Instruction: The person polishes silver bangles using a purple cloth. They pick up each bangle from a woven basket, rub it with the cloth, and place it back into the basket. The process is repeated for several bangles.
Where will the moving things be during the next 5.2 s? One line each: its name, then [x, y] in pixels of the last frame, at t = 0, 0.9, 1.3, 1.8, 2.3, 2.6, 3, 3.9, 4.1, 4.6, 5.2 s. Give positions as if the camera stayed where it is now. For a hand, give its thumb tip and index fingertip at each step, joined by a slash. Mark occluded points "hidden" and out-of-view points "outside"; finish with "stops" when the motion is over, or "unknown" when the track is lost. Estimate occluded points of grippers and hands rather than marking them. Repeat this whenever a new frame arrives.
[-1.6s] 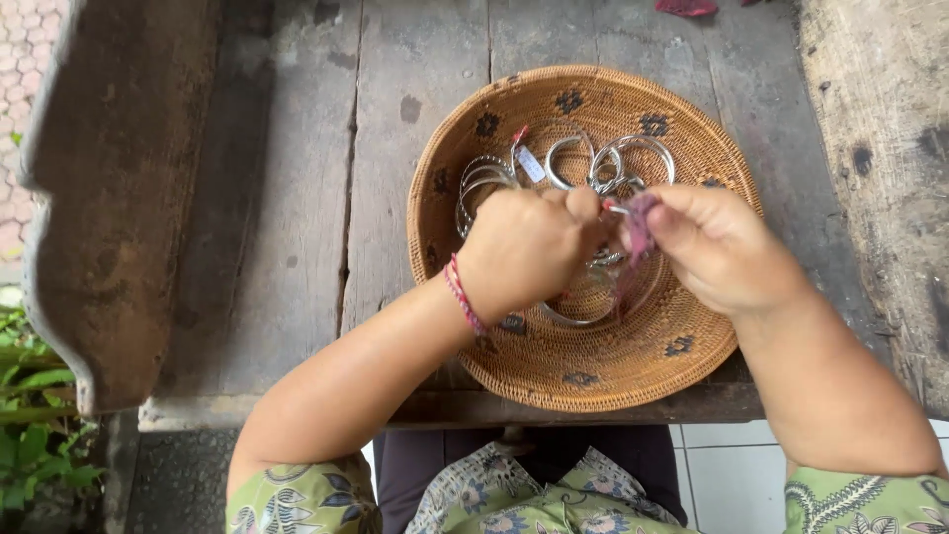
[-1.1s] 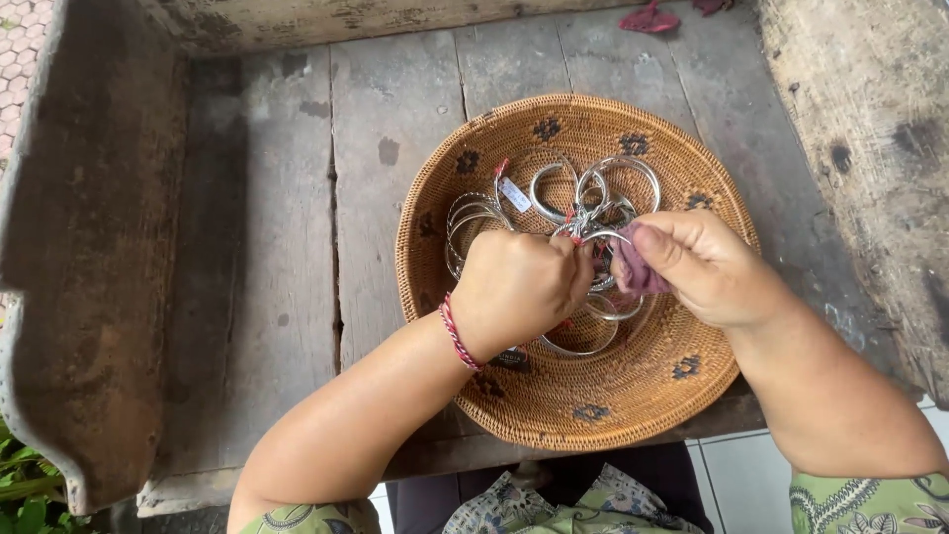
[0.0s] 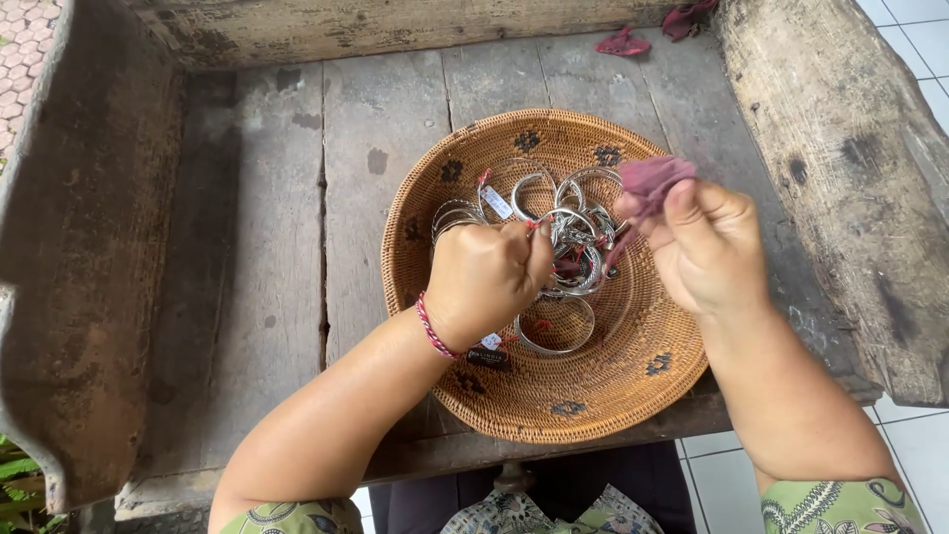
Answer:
purple polishing cloth: [652, 184] [590, 228] [573, 244] [573, 246] [584, 241] [613, 236] [626, 221] [605, 232] [587, 229] [617, 229] [594, 252]
silver cuff bangle with red-string tag: [566, 230] [566, 234] [545, 214] [542, 216] [551, 218] [580, 247] [595, 248] [567, 236] [562, 249] [573, 239] [548, 244]
left hand: [537, 225]/[522, 265] [552, 238]/[519, 273] [522, 214]/[515, 263] [517, 212]/[510, 262] [519, 217]/[512, 267] [553, 247]/[547, 262] [564, 255]/[568, 271] [544, 248]/[529, 257] [539, 254]/[515, 254] [548, 245]/[530, 273] [533, 239]/[511, 249]
right hand: [682, 186]/[648, 196] [591, 238]/[577, 235] [577, 269]/[562, 275] [573, 252]/[569, 279] [585, 249]/[578, 268] [638, 226]/[608, 263] [660, 207]/[622, 249] [622, 235]/[597, 238] [596, 236]/[583, 246] [611, 241]/[600, 215] [595, 261]/[580, 253]

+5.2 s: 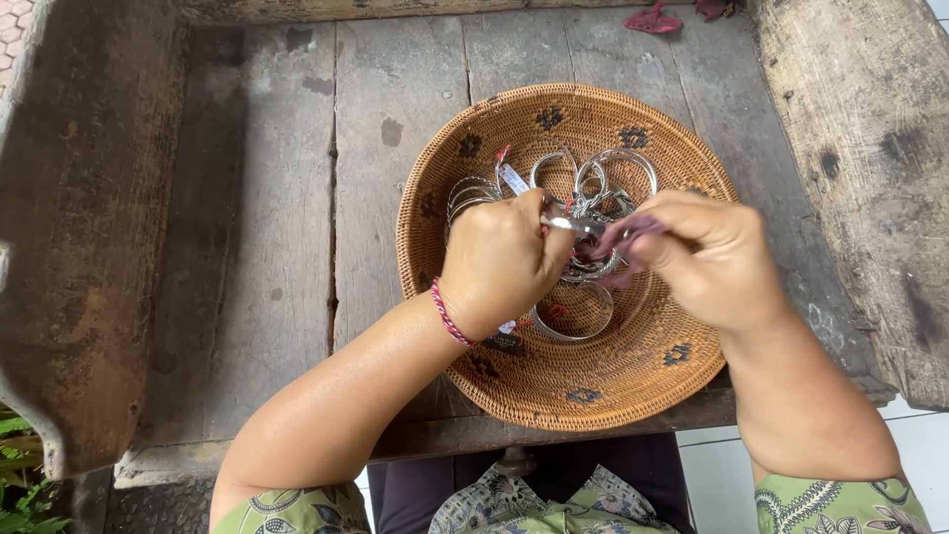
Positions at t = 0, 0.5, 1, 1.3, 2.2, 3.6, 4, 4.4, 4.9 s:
purple polishing cloth: [627, 237] [651, 210] [670, 214] [642, 221] [636, 214] [622, 304] [592, 287] [691, 272] [612, 283]
silver cuff bangle with red-string tag: [577, 227] [637, 249] [663, 244] [649, 237] [646, 247] [594, 275] [598, 250] stops
left hand: [560, 221]/[536, 230] [607, 247]/[602, 236] [617, 266]/[636, 198] [606, 245]/[627, 199] [613, 249]/[632, 261] [603, 244]/[581, 279] [598, 227]/[559, 264] [592, 223]/[582, 259] [588, 220]/[572, 259]
right hand: [628, 247]/[611, 238] [639, 218]/[680, 191] [658, 209]/[662, 201] [644, 217]/[656, 208] [638, 212]/[670, 224] [642, 296]/[615, 287] [601, 299]/[599, 278] [726, 287]/[708, 248] [640, 296]/[633, 277]

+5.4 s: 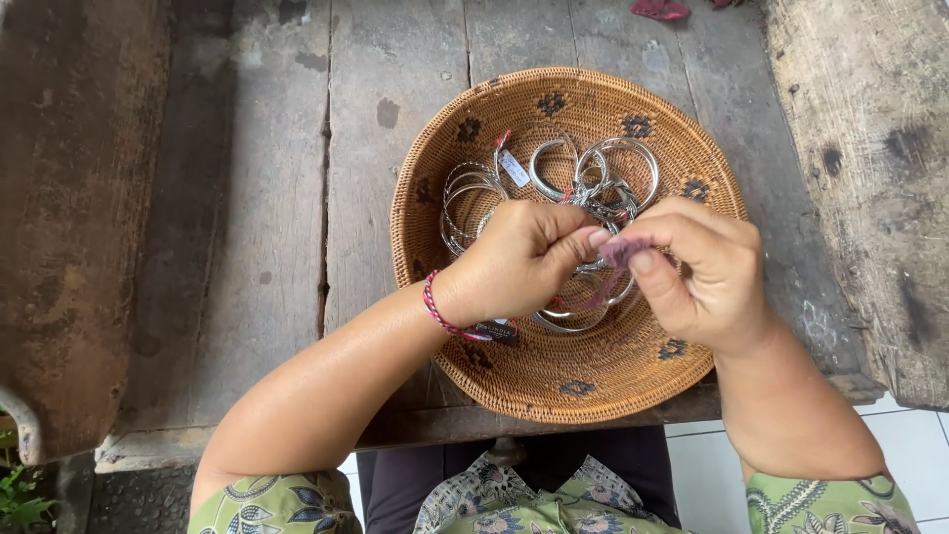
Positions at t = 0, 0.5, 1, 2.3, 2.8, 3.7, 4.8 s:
purple polishing cloth: [621, 252] [629, 244] [644, 251] [632, 267] [628, 265] [654, 258] [629, 262]
silver cuff bangle with red-string tag: [601, 263] [617, 288] [612, 251] [608, 230] [613, 215] [609, 241] [599, 238]
left hand: [606, 236]/[576, 264] [622, 267]/[605, 301] [608, 217]/[596, 257] [594, 228]/[587, 238] [603, 212]/[588, 240] [580, 242]/[579, 259] [572, 227]/[548, 232]
right hand: [635, 252]/[618, 248] [635, 236]/[621, 222] [669, 246]/[646, 228] [639, 250]/[621, 256] [604, 264]/[630, 215] [648, 254]/[623, 274] [638, 269]/[609, 263]

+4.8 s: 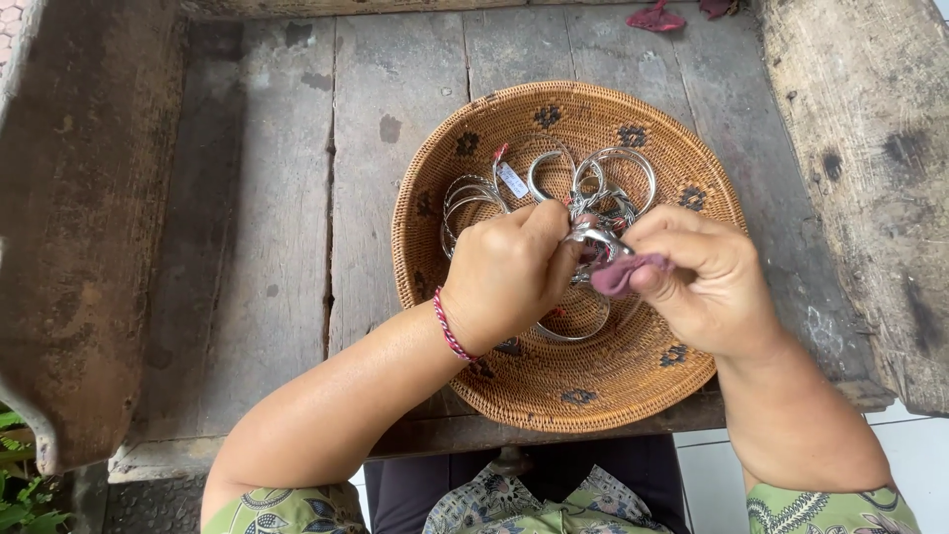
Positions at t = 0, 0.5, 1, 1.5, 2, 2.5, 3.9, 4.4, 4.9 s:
purple polishing cloth: [626, 273] [608, 266] [628, 303] [616, 288] [619, 293] [623, 284] [611, 288] [669, 246] [743, 247]
silver cuff bangle with red-string tag: [596, 249] [593, 263] [602, 280] [599, 272] [597, 260] [599, 261] [591, 238] [628, 259] [613, 236]
left hand: [570, 238]/[546, 244] [590, 230]/[557, 251] [601, 243]/[562, 262] [595, 265]/[579, 258] [586, 252]/[562, 264] [585, 253]/[570, 260] [581, 226]/[565, 259] [622, 280]/[614, 298] [628, 281]/[590, 250]
right hand: [634, 280]/[606, 273] [602, 262]/[625, 275] [634, 298]/[622, 325] [622, 289]/[616, 306] [630, 304]/[616, 317] [623, 296]/[620, 306] [622, 290]/[621, 285] [708, 221]/[662, 250] [795, 266]/[800, 243]

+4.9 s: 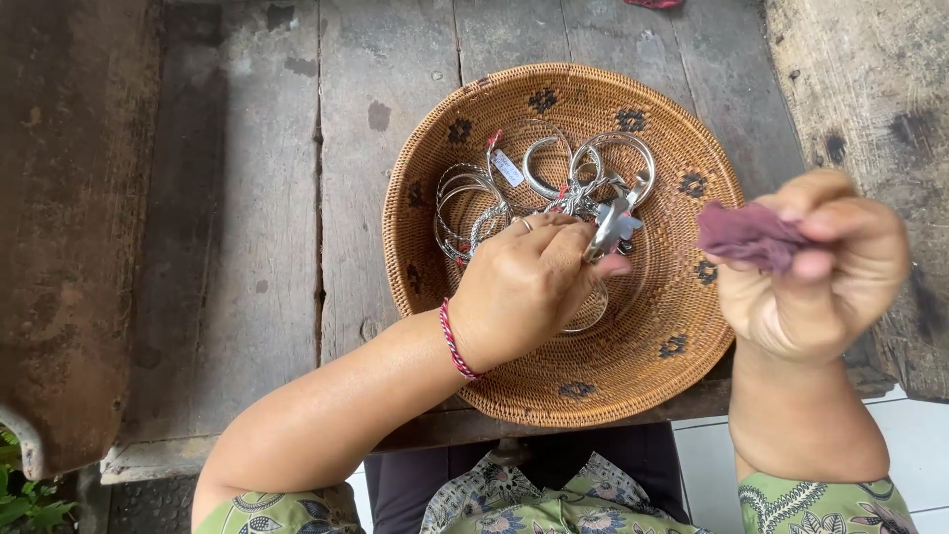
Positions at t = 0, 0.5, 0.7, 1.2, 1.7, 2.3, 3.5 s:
purple polishing cloth: [749, 236] [664, 220] [669, 200] [654, 235] [635, 244] [636, 245] [613, 259]
silver cuff bangle with red-string tag: [612, 225] [656, 268] [661, 244] [654, 265] [639, 244] [639, 272] [630, 279]
left hand: [628, 272]/[589, 240] [634, 286]/[623, 234] [612, 304]/[641, 240] [617, 266]/[613, 300] [609, 254]/[614, 287] [591, 286]/[576, 295] [574, 282]/[616, 271]
right hand: [803, 255]/[808, 231] [644, 227]/[650, 233] [652, 206]/[655, 211] [639, 228]/[628, 213] [606, 247]/[617, 244] [613, 246]/[638, 238] [607, 239]/[621, 239]

